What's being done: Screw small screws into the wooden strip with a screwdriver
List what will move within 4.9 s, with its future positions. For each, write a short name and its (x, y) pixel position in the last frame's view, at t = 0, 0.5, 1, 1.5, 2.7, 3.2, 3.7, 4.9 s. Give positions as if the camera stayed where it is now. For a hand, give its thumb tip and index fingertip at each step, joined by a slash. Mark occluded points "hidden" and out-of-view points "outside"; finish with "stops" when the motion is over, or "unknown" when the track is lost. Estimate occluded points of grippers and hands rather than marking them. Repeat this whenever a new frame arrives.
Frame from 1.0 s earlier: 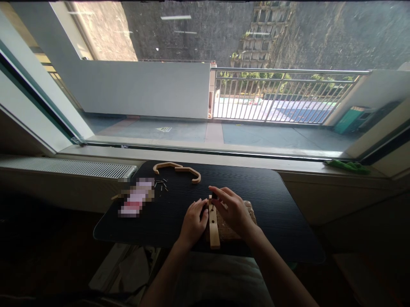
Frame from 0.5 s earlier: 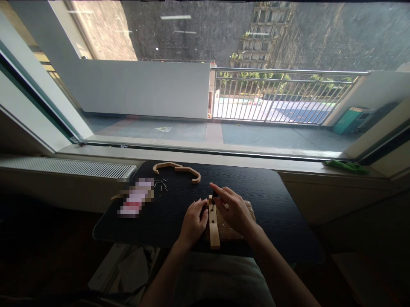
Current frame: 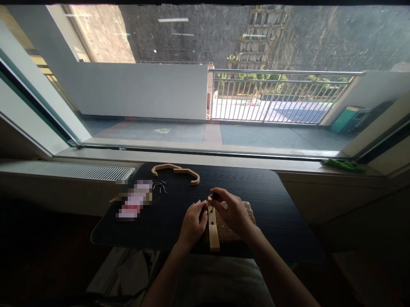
black-handled screwdriver: (214, 199) (213, 200) (213, 199) (213, 200) (214, 200) (214, 198) (214, 198) (234, 209)
left hand: (204, 211)/(208, 202) (204, 211)/(208, 202) (204, 212)/(208, 202) (204, 212)/(208, 202) (205, 211)/(208, 202) (205, 211)/(208, 202) (204, 211)/(208, 202) (158, 187)/(163, 185)
right hand: (213, 201)/(209, 191) (212, 202)/(206, 188) (216, 201)/(207, 187) (217, 201)/(207, 189) (216, 201)/(210, 190) (216, 200)/(212, 188) (214, 198)/(212, 189) (238, 204)/(240, 195)

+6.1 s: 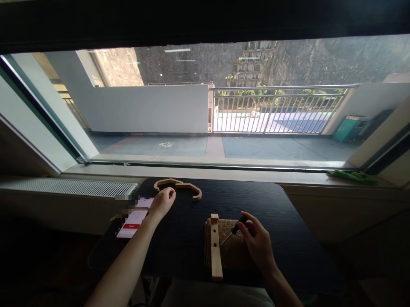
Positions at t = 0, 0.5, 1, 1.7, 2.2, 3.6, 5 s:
black-handled screwdriver: (235, 229) (235, 230) (235, 230) (237, 227) (228, 228) (225, 237) (240, 233)
small metal screw: (173, 191) (179, 192) (186, 198) (198, 223) (204, 220) (206, 224) (206, 226)
left hand: (174, 192)/(175, 194) (180, 192)/(181, 191) (186, 197)/(186, 196) (198, 223)/(198, 221) (201, 223)/(202, 222) (204, 226)/(206, 226) (205, 227)/(206, 226)
right hand: (238, 223)/(239, 213) (238, 223)/(239, 214) (238, 224)/(239, 214) (240, 225)/(242, 209) (232, 228)/(231, 208) (231, 244)/(226, 227) (242, 226)/(243, 213)

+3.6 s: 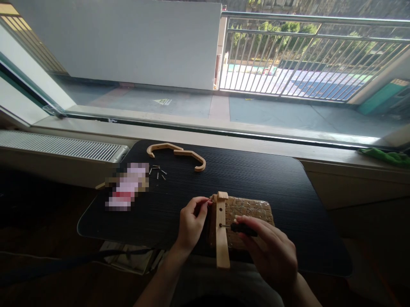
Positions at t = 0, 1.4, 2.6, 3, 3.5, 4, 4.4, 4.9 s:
black-handled screwdriver: (238, 227) (251, 215) (246, 216) stops
small metal screw: (210, 200) (210, 202) (209, 200) (209, 198) (206, 200) (212, 210) (218, 219) (219, 220)
left hand: (207, 203)/(210, 202) (209, 204)/(209, 202) (208, 204)/(208, 201) (207, 204)/(207, 197) (206, 204)/(204, 197) (211, 212)/(210, 209) (217, 218)/(218, 216) (217, 219)/(219, 218)
right hand: (243, 233)/(241, 217) (255, 208)/(258, 193) (249, 211)/(248, 195) (247, 210)/(247, 196) (245, 211)/(244, 196) stops

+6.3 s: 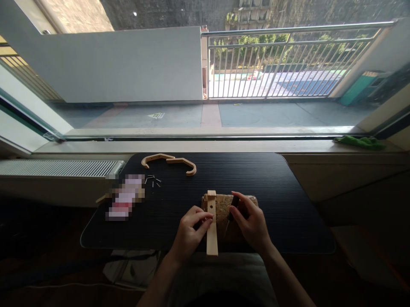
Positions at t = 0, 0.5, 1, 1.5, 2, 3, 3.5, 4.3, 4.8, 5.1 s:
black-handled screwdriver: (233, 211) (232, 210) (232, 210) (232, 210) (231, 210) (231, 212) (234, 208) (223, 205) (221, 206) (215, 209)
right hand: (231, 207)/(231, 194) (231, 206)/(230, 194) (231, 206)/(230, 194) (231, 207)/(230, 194) (231, 207)/(230, 194) (230, 208)/(229, 195) (231, 207)/(232, 191) (227, 204)/(231, 187) (224, 207)/(222, 191) (217, 212)/(208, 194)

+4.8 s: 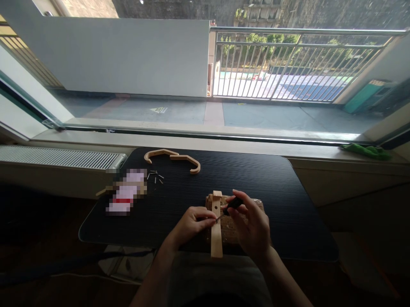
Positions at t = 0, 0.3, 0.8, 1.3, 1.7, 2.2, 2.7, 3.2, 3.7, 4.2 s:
black-handled screwdriver: (229, 208) (225, 211) (224, 214) (222, 215) (222, 215) (223, 211) (223, 216) stops
left hand: (217, 221)/(218, 222) (218, 222)/(219, 224) (206, 198)/(210, 189) (208, 203)/(214, 196) (208, 202)/(214, 197) (209, 202)/(214, 196) (209, 202)/(214, 197) (207, 201)/(212, 193) (215, 219)/(221, 211) (221, 222)/(219, 216)
right hand: (231, 209)/(232, 192) (226, 215)/(218, 196) (230, 218)/(218, 201) (228, 218)/(214, 201) (225, 219)/(212, 202) (225, 214)/(219, 196) (231, 219)/(215, 199) (229, 220)/(212, 204) (227, 222)/(209, 208) (226, 218)/(212, 205)

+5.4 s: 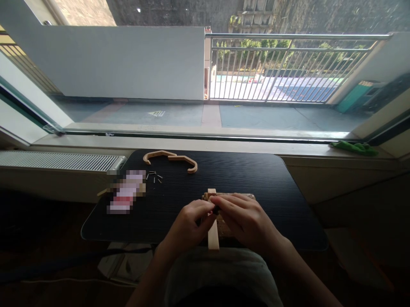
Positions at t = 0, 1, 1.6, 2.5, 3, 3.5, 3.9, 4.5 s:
left hand: (216, 214)/(219, 218) (217, 211)/(217, 212) (216, 212)/(219, 217) (213, 211)/(217, 216) (218, 214)/(217, 208) (215, 211)/(219, 208) (213, 213)/(218, 213) (214, 212)/(219, 213)
right hand: (221, 212)/(207, 201) (223, 210)/(207, 193) (222, 212)/(209, 202) (219, 210)/(209, 200) (221, 210)/(214, 201) (218, 208)/(209, 190) (220, 206)/(205, 196) (220, 208)/(209, 197)

